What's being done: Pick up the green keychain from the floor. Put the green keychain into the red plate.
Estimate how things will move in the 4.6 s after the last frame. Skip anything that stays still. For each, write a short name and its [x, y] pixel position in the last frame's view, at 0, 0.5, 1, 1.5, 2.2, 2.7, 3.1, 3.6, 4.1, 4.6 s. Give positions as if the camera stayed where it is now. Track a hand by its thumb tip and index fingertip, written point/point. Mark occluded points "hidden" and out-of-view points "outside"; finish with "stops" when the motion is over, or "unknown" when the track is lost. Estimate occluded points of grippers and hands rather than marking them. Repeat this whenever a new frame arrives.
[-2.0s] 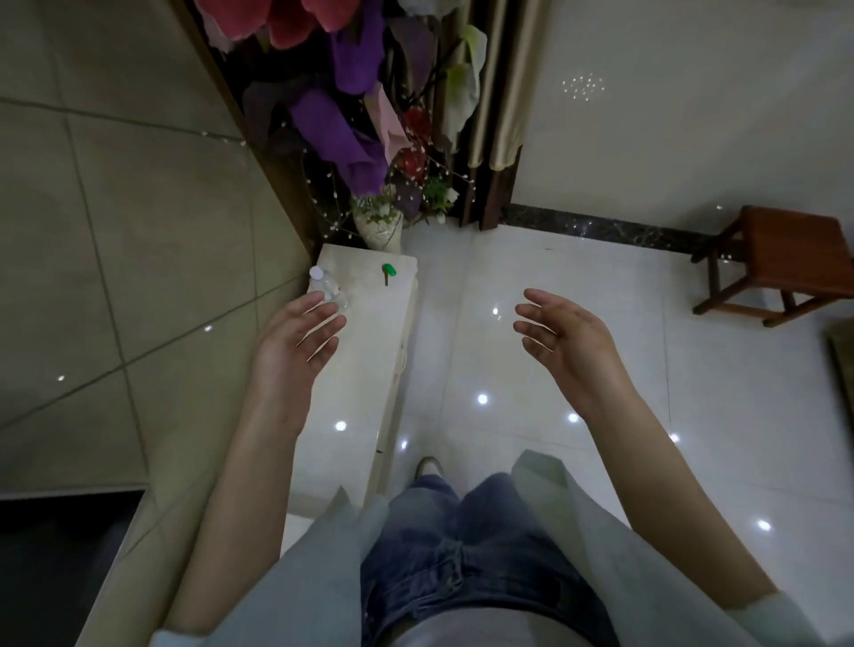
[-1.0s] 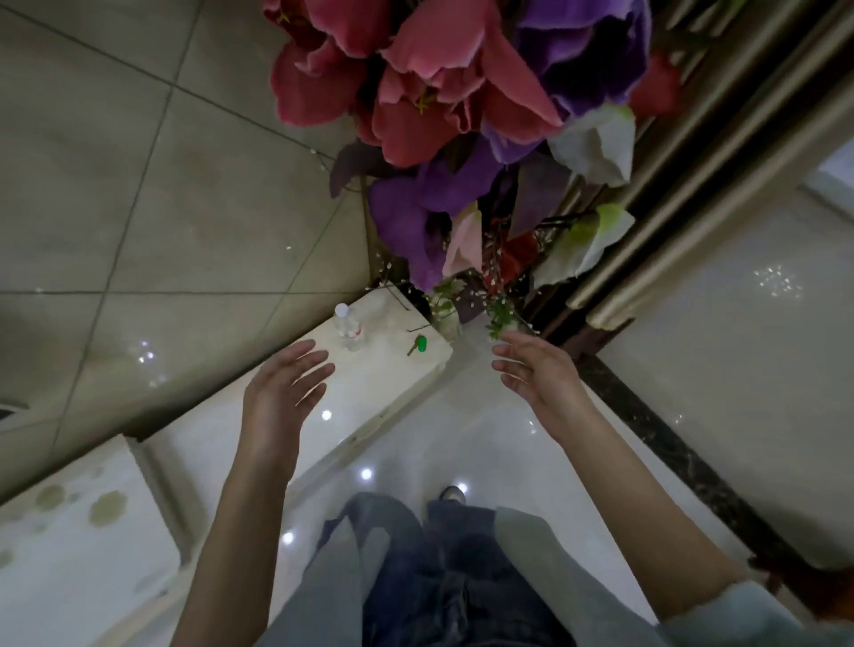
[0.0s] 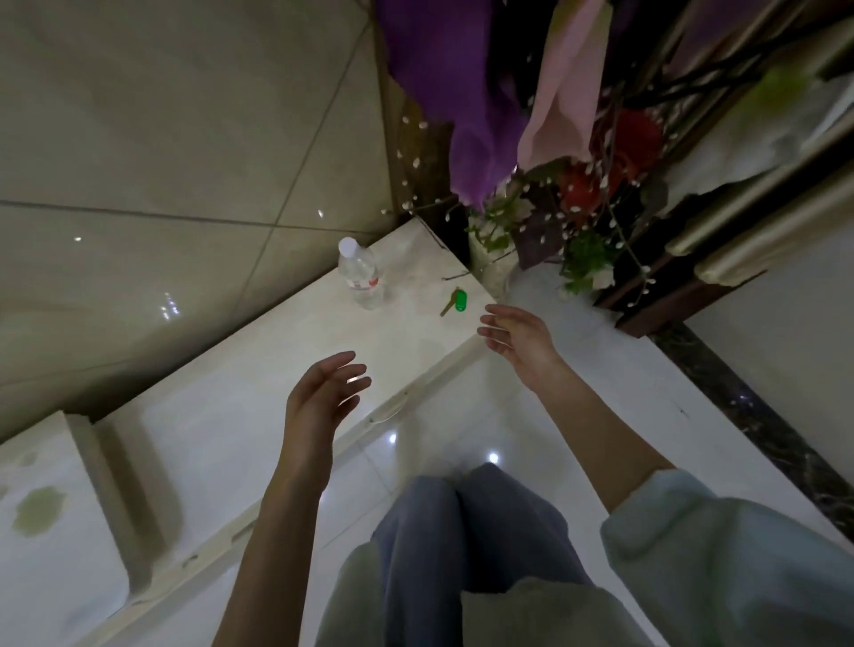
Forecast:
key with green keychain tag: [458, 302] [458, 302] [454, 298] [453, 341] [431, 440] [431, 440] [426, 449] [434, 433] [422, 395] [329, 375]
left hand: [342, 375]/[359, 354] [382, 345]/[394, 331] [377, 331]/[391, 323] [360, 341]/[379, 333] [364, 378]/[379, 370] [341, 371]/[359, 363] [334, 366]/[350, 357] [333, 360]/[348, 351] [256, 342]/[280, 325] outside
right hand: [493, 321]/[482, 311] [461, 314]/[465, 301] [442, 303]/[466, 288] [463, 326]/[467, 322] [457, 399]/[459, 391] [434, 439]/[430, 425] [437, 474]/[431, 456] [432, 442]/[434, 441] [423, 402]/[414, 393] [361, 339]/[319, 328]

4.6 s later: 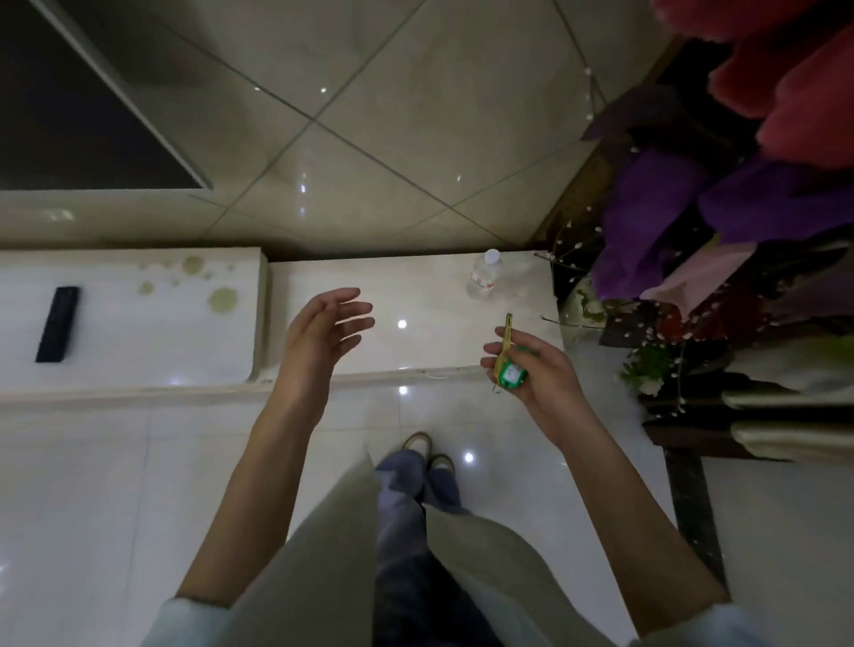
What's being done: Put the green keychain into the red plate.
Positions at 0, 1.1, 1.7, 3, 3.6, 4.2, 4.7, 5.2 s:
key with green keychain tag: [508, 368] [9, 581] outside outside outside outside outside outside
left hand: [338, 299]/[361, 290] outside outside outside outside outside outside outside
right hand: [505, 348]/[492, 333] [31, 514]/[4, 526] outside outside outside outside outside outside

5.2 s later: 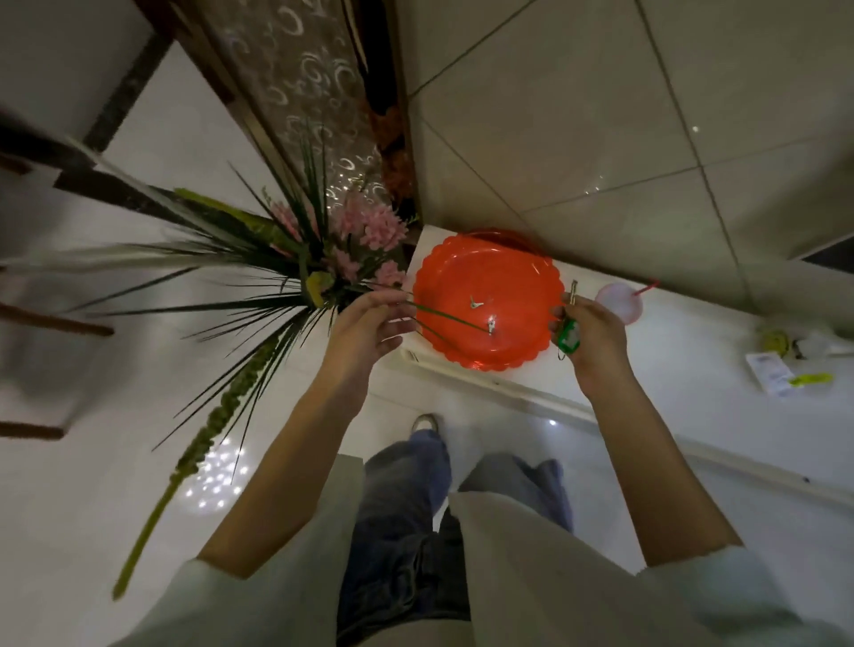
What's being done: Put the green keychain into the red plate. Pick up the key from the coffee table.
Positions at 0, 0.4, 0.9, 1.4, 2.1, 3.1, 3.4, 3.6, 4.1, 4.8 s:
key with green keychain tag: [568, 331] [557, 335] [526, 319] [510, 316] [516, 326] [516, 326] [516, 326] [516, 326] hidden hidden
left hand: [389, 306]/[410, 293] [421, 283]/[437, 273] [447, 254]/[460, 247] [444, 249]/[458, 242] [433, 253]/[449, 248] [625, 182]/[662, 172] [809, 269]/outside outside outside unknown
right hand: [563, 308]/[559, 296] [557, 308]/[549, 308] [525, 305]/[519, 305] [509, 313]/[512, 306] [516, 318]/[526, 311] outside outside outside outside unknown

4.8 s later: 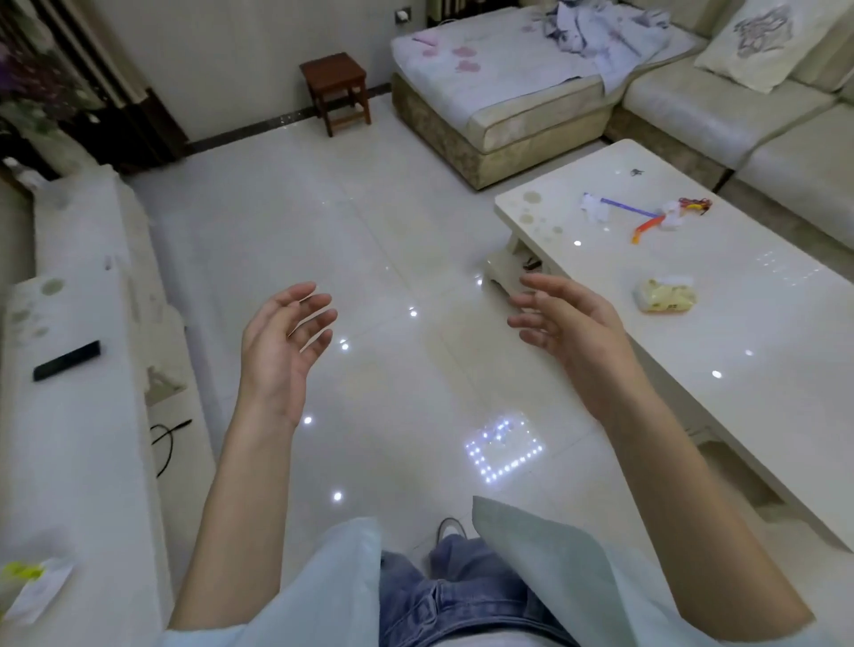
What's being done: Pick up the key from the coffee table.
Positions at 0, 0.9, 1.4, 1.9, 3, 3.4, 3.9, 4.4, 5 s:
left hand: [300, 304]/[313, 287] [346, 79]/[354, 67] [346, 46]/[353, 38] outside outside outside outside [734, 12]/[739, 8] [695, 111]/[695, 111]
right hand: [535, 295]/[519, 278] [485, 95]/[478, 81] [463, 40]/[458, 29] outside outside outside outside [695, 53]/[706, 51] [646, 140]/[653, 142]

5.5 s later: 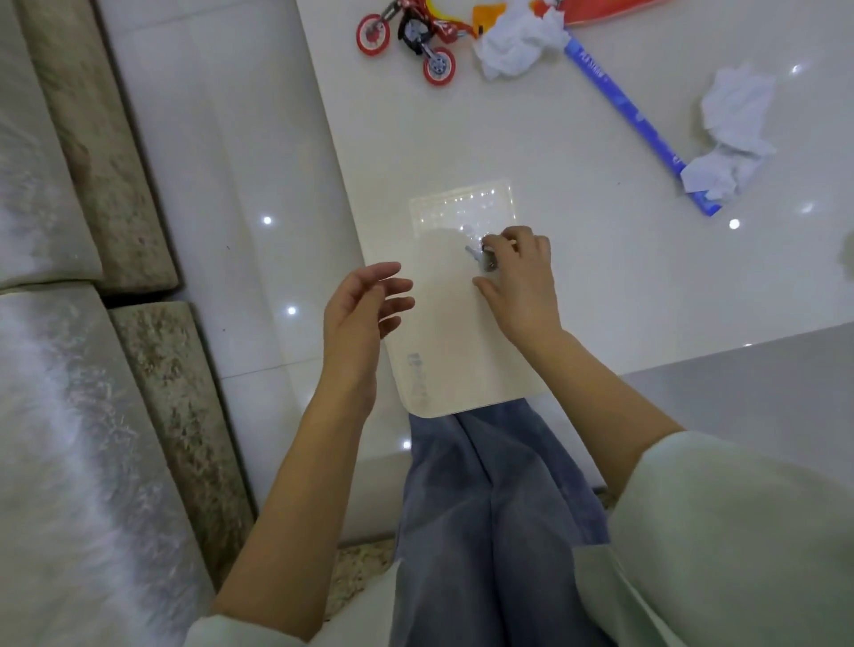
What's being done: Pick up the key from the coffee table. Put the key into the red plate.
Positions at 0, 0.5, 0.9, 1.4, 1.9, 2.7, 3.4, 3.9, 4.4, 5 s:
silver key with metal ring and clip: [484, 257] [482, 258] [605, 237] hidden hidden hidden hidden hidden hidden hidden
left hand: [378, 290]/[401, 267] [389, 281]/[415, 261] [412, 235]/[462, 202] unknown
right hand: [486, 277]/[487, 249] [503, 264]/[492, 258] [604, 264]/[579, 254] unknown

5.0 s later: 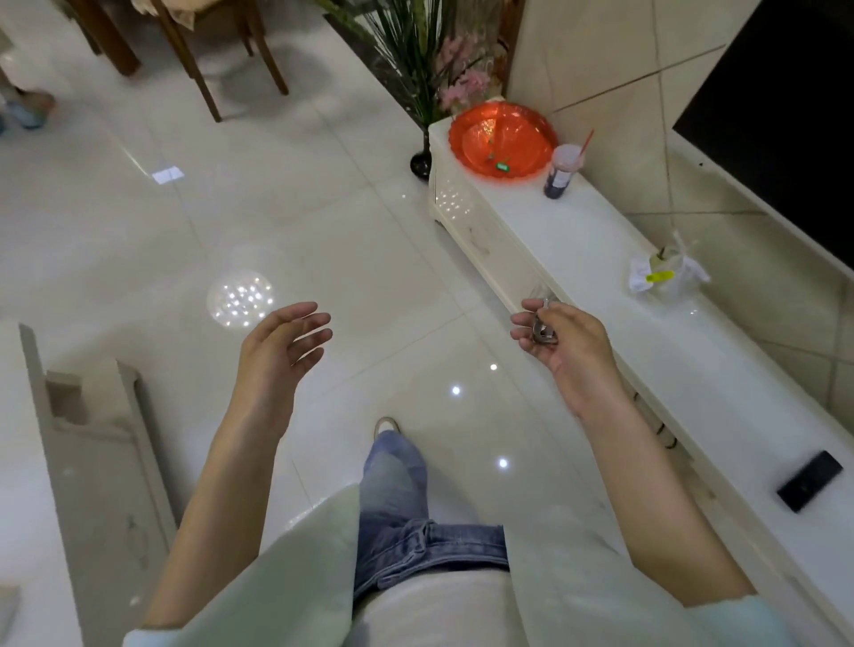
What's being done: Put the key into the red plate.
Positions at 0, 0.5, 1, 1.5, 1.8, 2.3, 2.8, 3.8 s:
silver key with metal ring and clip: [543, 328] [499, 191] [483, 68] [507, 18] [499, 30] [508, 33] [510, 113] [501, 151]
left hand: [304, 320]/[317, 305] [269, 144]/[283, 133] [317, 37]/[334, 34] outside outside outside [472, 18]/[479, 19] [475, 48]/[482, 57]
right hand: [537, 311]/[521, 307] [506, 172]/[491, 162] [487, 54]/[475, 45] [512, 10]/outside [503, 22]/[498, 15] [518, 29]/[515, 20] [516, 107]/[510, 112] [505, 149]/[510, 151]

